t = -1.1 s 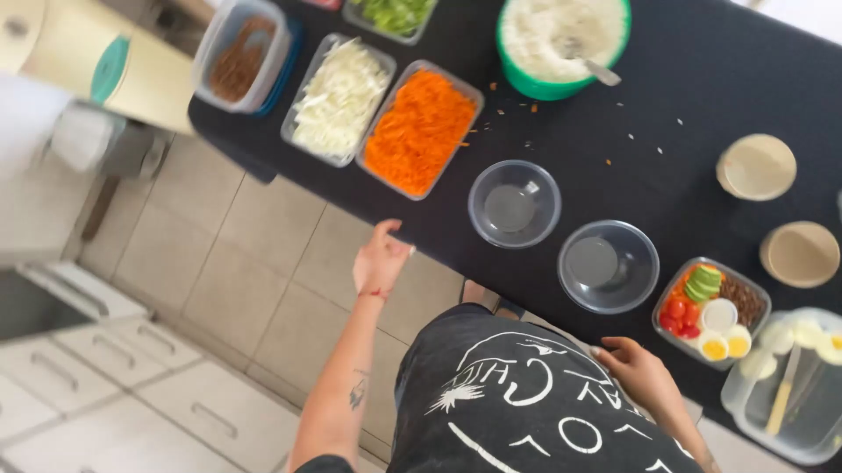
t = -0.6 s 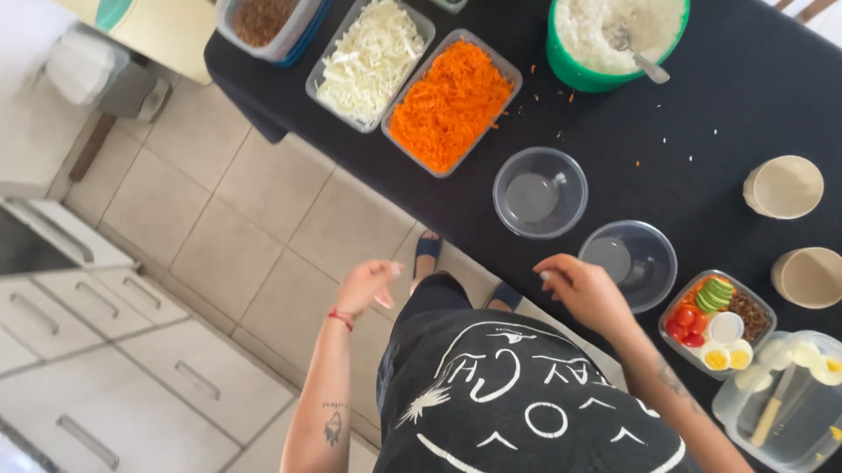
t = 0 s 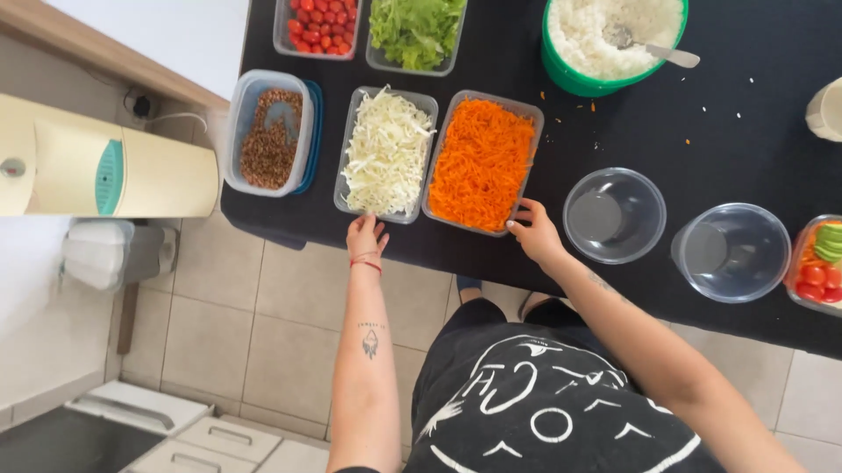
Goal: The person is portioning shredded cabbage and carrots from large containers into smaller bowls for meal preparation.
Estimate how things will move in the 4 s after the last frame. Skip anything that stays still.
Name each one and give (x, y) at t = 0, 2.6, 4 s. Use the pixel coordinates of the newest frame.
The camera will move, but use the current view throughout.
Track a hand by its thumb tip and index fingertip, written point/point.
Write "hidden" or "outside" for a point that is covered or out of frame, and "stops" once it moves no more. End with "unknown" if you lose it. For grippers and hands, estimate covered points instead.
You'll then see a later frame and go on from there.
beige cup: (828, 110) (775, 134) (290, 269)
left hand: (373, 212)/(368, 216) (557, 329)/(548, 330) (226, 289)/(229, 257)
right hand: (509, 224)/(524, 201) outside/(832, 134) (301, 325)/(305, 316)

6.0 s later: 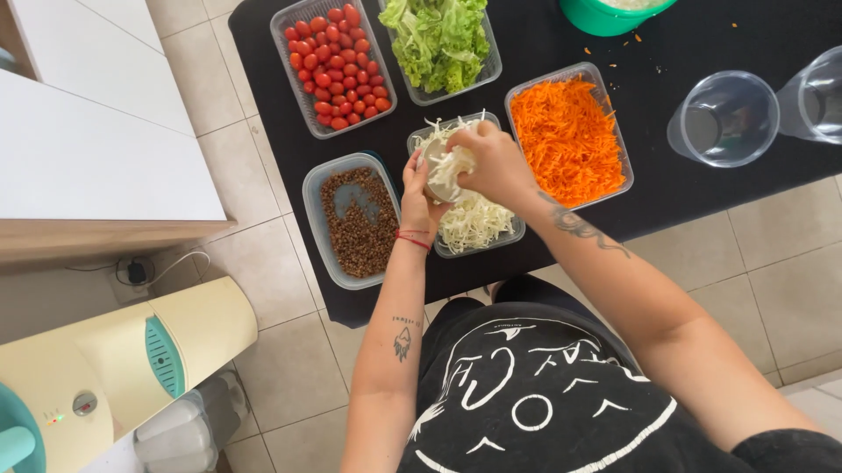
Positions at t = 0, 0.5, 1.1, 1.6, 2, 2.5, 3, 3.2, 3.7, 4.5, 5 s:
beige cup: (441, 177) (445, 183) (426, 183) (420, 175) (441, 179) (443, 185) (438, 184) (440, 185) (437, 188) (598, 167) (812, 93)
portion of shredded cabbage: (447, 164) (445, 180) (427, 177) (422, 171) (439, 174) (441, 181) (438, 179) (440, 180) (438, 184) (599, 164) (792, 101)
left hand: (423, 156)/(422, 149) (421, 166)/(432, 160) (394, 171)/(398, 166) (389, 169)/(398, 164) (414, 163)/(431, 159) (426, 166)/(433, 161) (410, 167)/(423, 169) (411, 168)/(421, 167) (410, 163)/(420, 158) (483, 164)/(468, 149) (657, 146)/(638, 136)
right hand: (461, 180)/(449, 147) (471, 197)/(433, 157) (483, 212)/(477, 190) (488, 193)/(480, 173) (456, 181)/(441, 162) (446, 202)/(432, 160) (501, 187)/(487, 144) (495, 172)/(490, 149) (478, 171)/(473, 160) (632, 174)/(620, 169) (802, 124)/(835, 90)

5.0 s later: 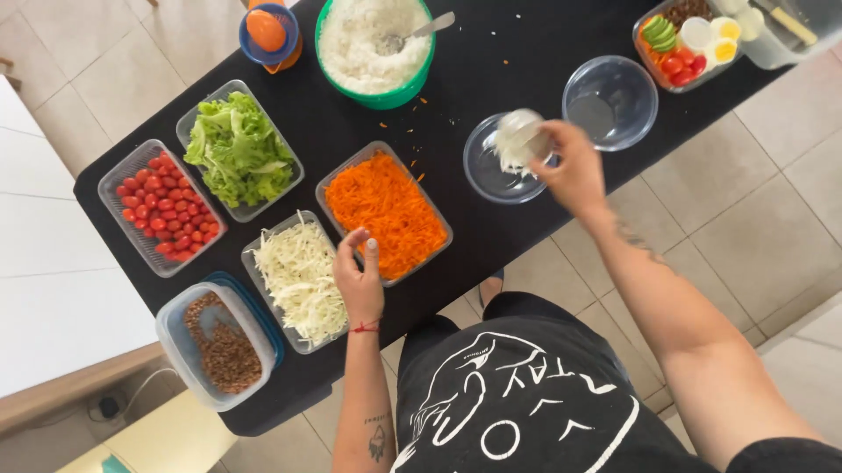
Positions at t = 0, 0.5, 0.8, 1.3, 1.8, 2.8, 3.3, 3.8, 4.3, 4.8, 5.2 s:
beige cup: (524, 137) (558, 103) (570, 104) (413, 238) (255, 422) (201, 337) (242, 312) (262, 314) (265, 315) (263, 313) (270, 299)
portion of shredded cabbage: (510, 148) (509, 153) (501, 167) stops
portion of shredded cabbage: hidden hidden hidden hidden hidden (256, 304) (226, 303) (243, 317) (264, 313) (262, 313) (256, 319)
left hand: (373, 240)/(365, 230) (490, 181)/(488, 199) (477, 187)/(472, 204) (366, 240)/(374, 222) (211, 435)/(233, 410) (160, 342)/(179, 325) (209, 309)/(229, 293) (226, 308)/(236, 291) (216, 312)/(236, 296) (219, 305)/(238, 292) (230, 303)/(246, 290)
right hand: (530, 164)/(539, 130) (557, 139)/(588, 110) (584, 123)/(612, 93) (438, 212)/(426, 198) (303, 342)/(252, 311) (276, 318)/(244, 296) (247, 323)/(215, 296) (245, 339)/(220, 323) (270, 355)/(210, 300) (239, 374)/(205, 327) (239, 330)/(214, 316)

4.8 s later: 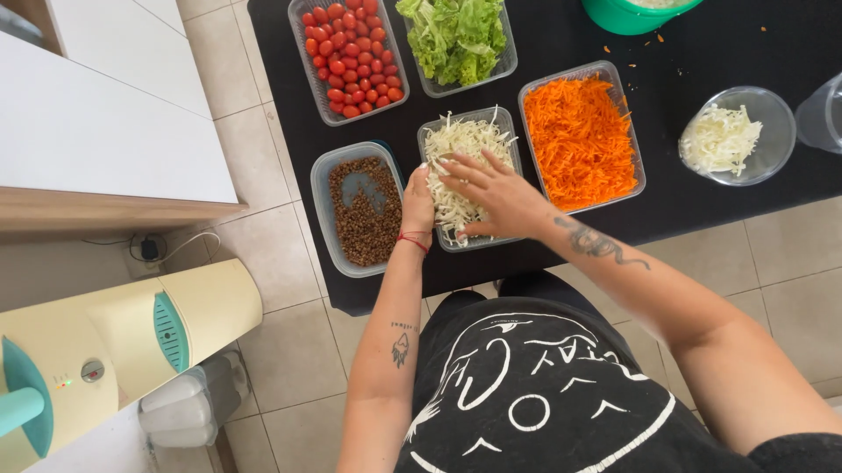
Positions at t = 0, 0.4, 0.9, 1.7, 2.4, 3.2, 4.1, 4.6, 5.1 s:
beige cup: (455, 192) (467, 181) (462, 184) (406, 195) (405, 190) (462, 181) (478, 180) (807, 177) outside
portion of shredded cabbage: (454, 192) (459, 194) (456, 194) (410, 195) (410, 191) (454, 187) (478, 190) (777, 184) outside
left hand: (424, 166)/(430, 163) (433, 169)/(437, 164) (428, 173)/(434, 169) (369, 189)/(380, 185) (370, 183)/(381, 179) (425, 165)/(435, 159) (444, 160)/(451, 161) (835, 118)/(787, 151) outside
right hand: (454, 237)/(437, 177) (451, 196)/(439, 171) (446, 216)/(434, 182) (487, 207)/(478, 177) (489, 196)/(481, 184) (453, 202)/(435, 172) (539, 179)/(525, 167) outside/(827, 179) outside

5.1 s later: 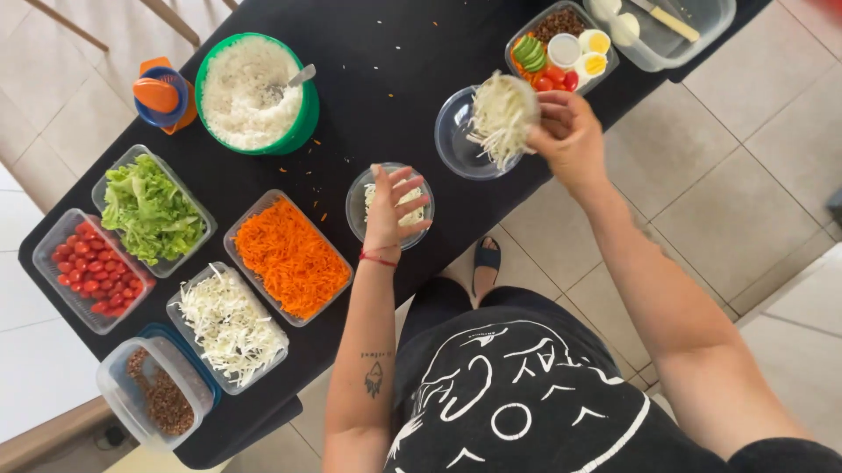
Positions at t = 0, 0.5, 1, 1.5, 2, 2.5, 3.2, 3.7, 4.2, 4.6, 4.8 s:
beige cup: (510, 114) (517, 78) (522, 86) (489, 216) (490, 226) (487, 226) (481, 232) (477, 238) (519, 176) (517, 143) (516, 149)
portion of shredded cabbage: (501, 118) (479, 130) (479, 130) (477, 129) (475, 135) (472, 139) (473, 142) (478, 124) stops
left hand: (374, 165)/(412, 169) (454, 180)/(460, 191) (500, 177)/(492, 167) (462, 216)/(460, 214) (459, 232)/(460, 226) (457, 232)/(457, 227) (449, 241)/(450, 234) (447, 249)/(451, 240) (494, 174)/(485, 151) (496, 134)/(489, 113) (496, 143)/(490, 124)
right hand: (520, 135)/(534, 98) (531, 108)/(549, 75) (558, 81)/(547, 79) (497, 132)/(481, 125) (500, 124)/(487, 121) (472, 138)/(457, 120) (455, 139)/(457, 136) (465, 114)/(462, 115) (473, 117)/(470, 113) (484, 65)/(482, 62) (496, 44)/(480, 3)

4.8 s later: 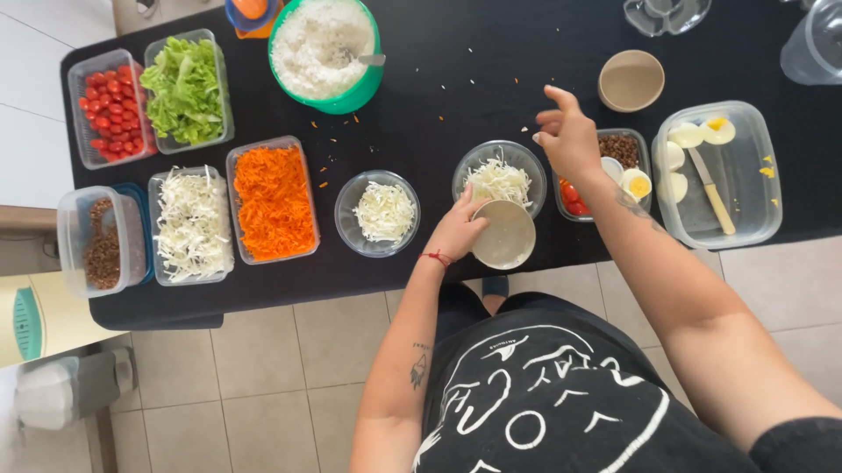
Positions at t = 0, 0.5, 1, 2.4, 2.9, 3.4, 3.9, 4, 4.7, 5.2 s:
beige cup: (501, 234) (450, 286) (431, 307) (370, 291) (357, 293) (355, 298) (367, 311) (374, 312) (356, 378) (192, 363)
portion of shredded cabbage: (384, 212) (384, 212) (384, 212) (355, 219) (352, 221) (342, 225) (361, 223) (361, 223) (366, 230) (301, 231)
portion of shredded cabbage: (499, 183) (488, 190) (486, 197) (479, 190) (479, 190) (479, 190) (487, 190) (484, 192) (492, 190) (492, 190)
left hand: (485, 220)/(495, 198) (436, 274)/(442, 251) (417, 292)/(418, 275) (351, 287)/(363, 263) (335, 287)/(349, 256) (332, 296)/(347, 262) (347, 310)/(357, 282) (353, 309)/(362, 282) (335, 380)/(333, 358) (154, 359)/(185, 351)
right hand: (537, 137)/(543, 94) (504, 193)/(495, 163) (485, 185)/(482, 175) (385, 234)/(366, 226) (378, 229)/(361, 225) (378, 217)/(359, 208) (508, 205)/(498, 177) (509, 193)/(497, 174) (391, 218)/(382, 214) (217, 239)/(205, 237)

